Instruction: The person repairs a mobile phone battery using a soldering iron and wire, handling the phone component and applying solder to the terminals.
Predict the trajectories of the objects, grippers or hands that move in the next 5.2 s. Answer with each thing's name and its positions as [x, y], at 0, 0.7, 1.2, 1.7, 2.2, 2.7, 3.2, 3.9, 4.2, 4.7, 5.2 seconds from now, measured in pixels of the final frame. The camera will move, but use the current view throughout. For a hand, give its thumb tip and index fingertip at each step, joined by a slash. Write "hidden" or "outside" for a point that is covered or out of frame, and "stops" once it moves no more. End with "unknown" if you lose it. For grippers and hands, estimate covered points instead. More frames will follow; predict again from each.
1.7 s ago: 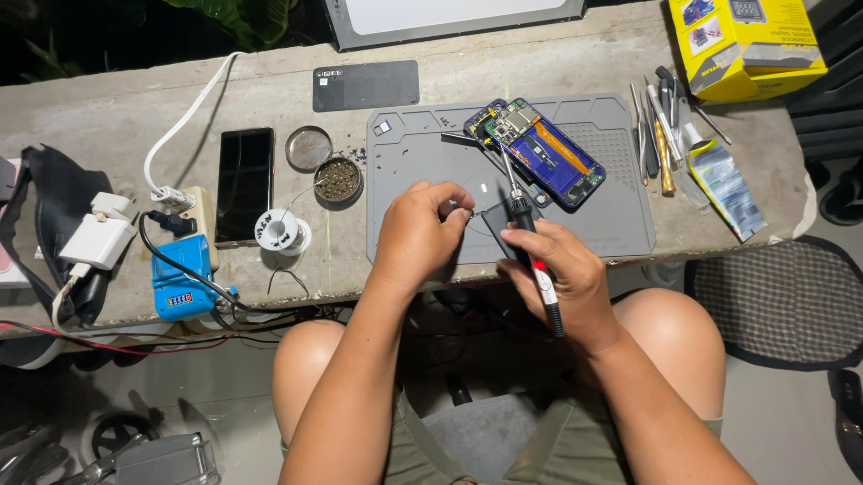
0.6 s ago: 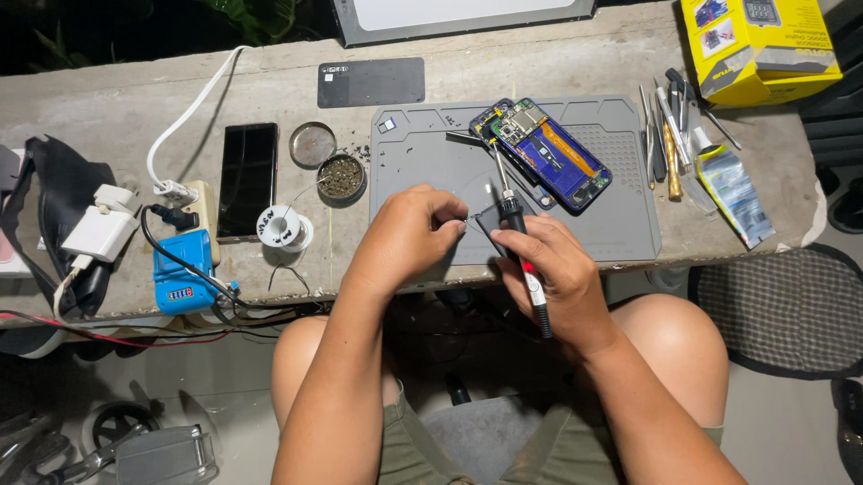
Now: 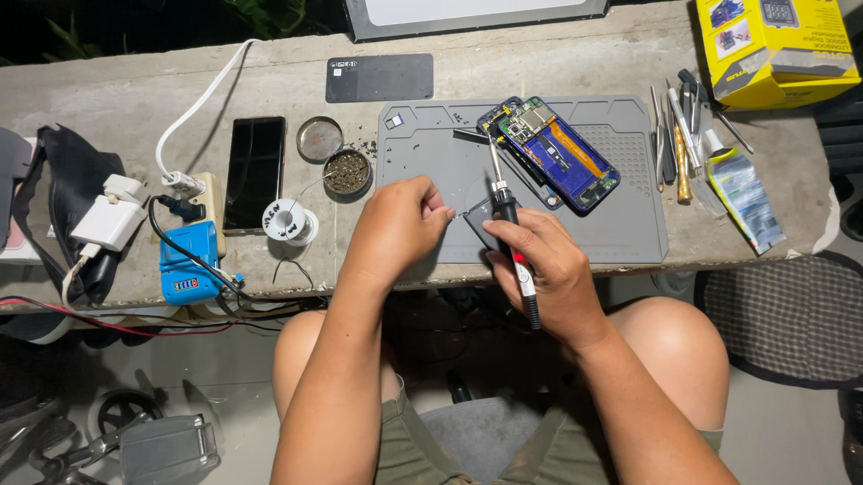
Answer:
soldering iron: [511, 232] [540, 234] [597, 227] [653, 237] [740, 225] [751, 222] [681, 205] [462, 235] [426, 221] [407, 220] [416, 217]
metal tweezers: [657, 124] [657, 124] [657, 124] [657, 124] [657, 124] [667, 107] [594, 140] [288, 166] [295, 152] stops
flat black phone battery: [484, 224] [502, 227] stops
left hand: [445, 215]/[437, 216] [447, 175]/[439, 180] [510, 180]/[504, 181] [607, 174]/[598, 177] [655, 138]/[624, 148] [665, 126]/[649, 146] [594, 144]/[575, 142] [305, 158]/[318, 142] [303, 138]/[312, 123] [304, 158]/[299, 148] [298, 154]/[296, 154]
right hand: [494, 251]/[486, 224] [519, 246]/[514, 227] [574, 243]/[571, 224] [619, 248]/[628, 230] [711, 231]/[711, 216] [722, 225]/[722, 210] [658, 216]/[654, 195] [446, 246]/[440, 237] [410, 228]/[400, 220] [392, 222]/[383, 216] [401, 218]/[392, 212]

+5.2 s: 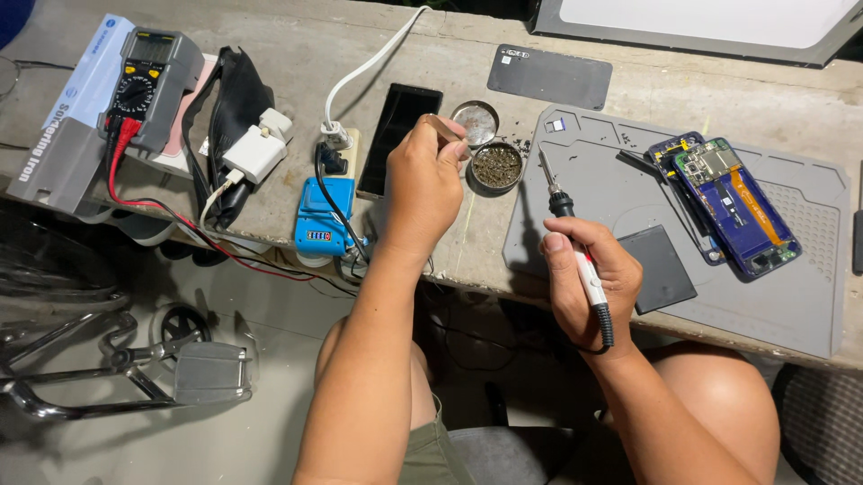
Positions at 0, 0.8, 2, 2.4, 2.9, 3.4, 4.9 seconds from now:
soldering iron: [573, 236] [556, 243] [552, 244] [551, 244] [551, 243] [551, 243] [716, 318]
metal tweezers: [454, 139] [461, 141] [462, 143] [459, 141] [460, 142] [461, 142] [566, 230]
left hand: [460, 138]/[459, 137] [464, 143]/[465, 142] [464, 144]/[465, 142] [462, 144]/[464, 141] [460, 144]/[462, 140] [460, 143]/[464, 142] [576, 233]/[577, 229]
right hand: [555, 232]/[548, 224] [540, 235]/[532, 227] [533, 237]/[526, 231] [533, 238]/[523, 232] [532, 237]/[524, 231] [531, 237]/[523, 231] [698, 311]/[718, 293]

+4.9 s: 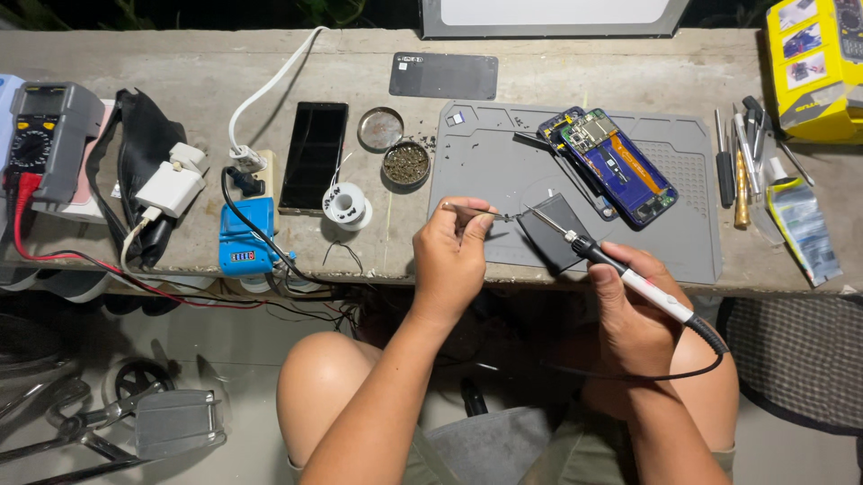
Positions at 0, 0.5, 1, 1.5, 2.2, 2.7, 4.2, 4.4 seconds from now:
soldering iron: [614, 267] [590, 288] [577, 284] [573, 284] [571, 282] [570, 282] [564, 286] [563, 285]
right hand: [597, 263]/[612, 244] [574, 277]/[588, 269] [563, 277]/[575, 269] [560, 275]/[574, 267] [557, 274]/[571, 264] [557, 275]/[569, 265] [548, 281]/[562, 272] [548, 282]/[562, 272]

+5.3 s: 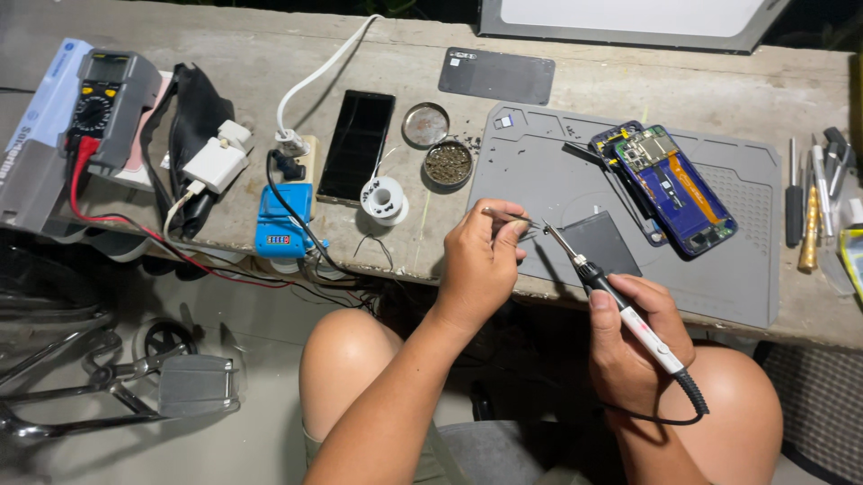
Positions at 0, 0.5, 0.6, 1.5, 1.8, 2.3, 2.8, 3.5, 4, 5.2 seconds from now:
soldering iron: [608, 291] [601, 291] [593, 291] [575, 284] [612, 304] [695, 313] [632, 319] [612, 312] [608, 309] [606, 309]
left hand: [513, 222]/[518, 213] [478, 234]/[484, 238] [489, 239]/[488, 234] [402, 177]/[408, 168] [505, 240]/[511, 236] [531, 231]/[526, 238] stops
right hand: [603, 292]/[614, 281] [595, 292]/[605, 279] [587, 292]/[597, 279] [568, 288]/[579, 269] [611, 307]/[620, 289] [708, 304]/[694, 309] [633, 315]/[639, 303] [599, 301]/[614, 299] [594, 301]/[610, 296] [591, 298]/[608, 293]

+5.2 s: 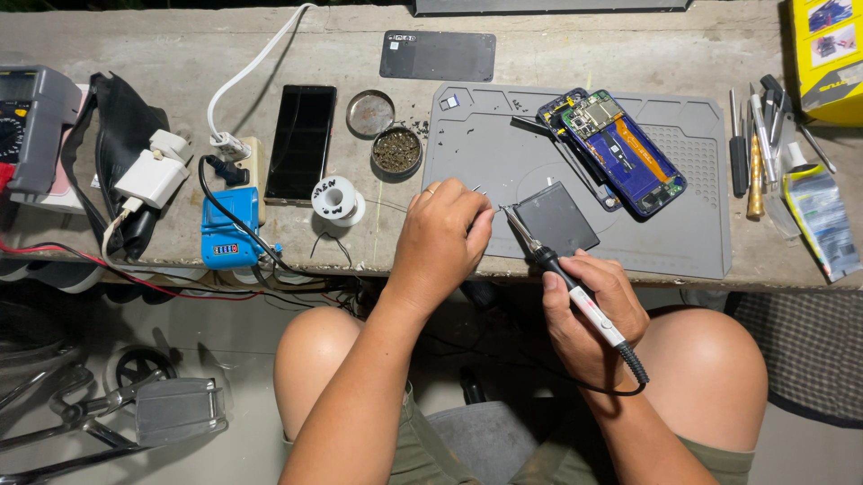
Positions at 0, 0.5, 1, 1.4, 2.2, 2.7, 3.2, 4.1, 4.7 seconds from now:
left hand: [491, 213]/[485, 214] [491, 212]/[483, 214] [492, 213]/[484, 214] [493, 212]/[483, 215] [492, 210]/[481, 216] [493, 210]/[482, 216] [493, 210]/[481, 217] [493, 207]/[484, 210] [493, 197]/[486, 193]

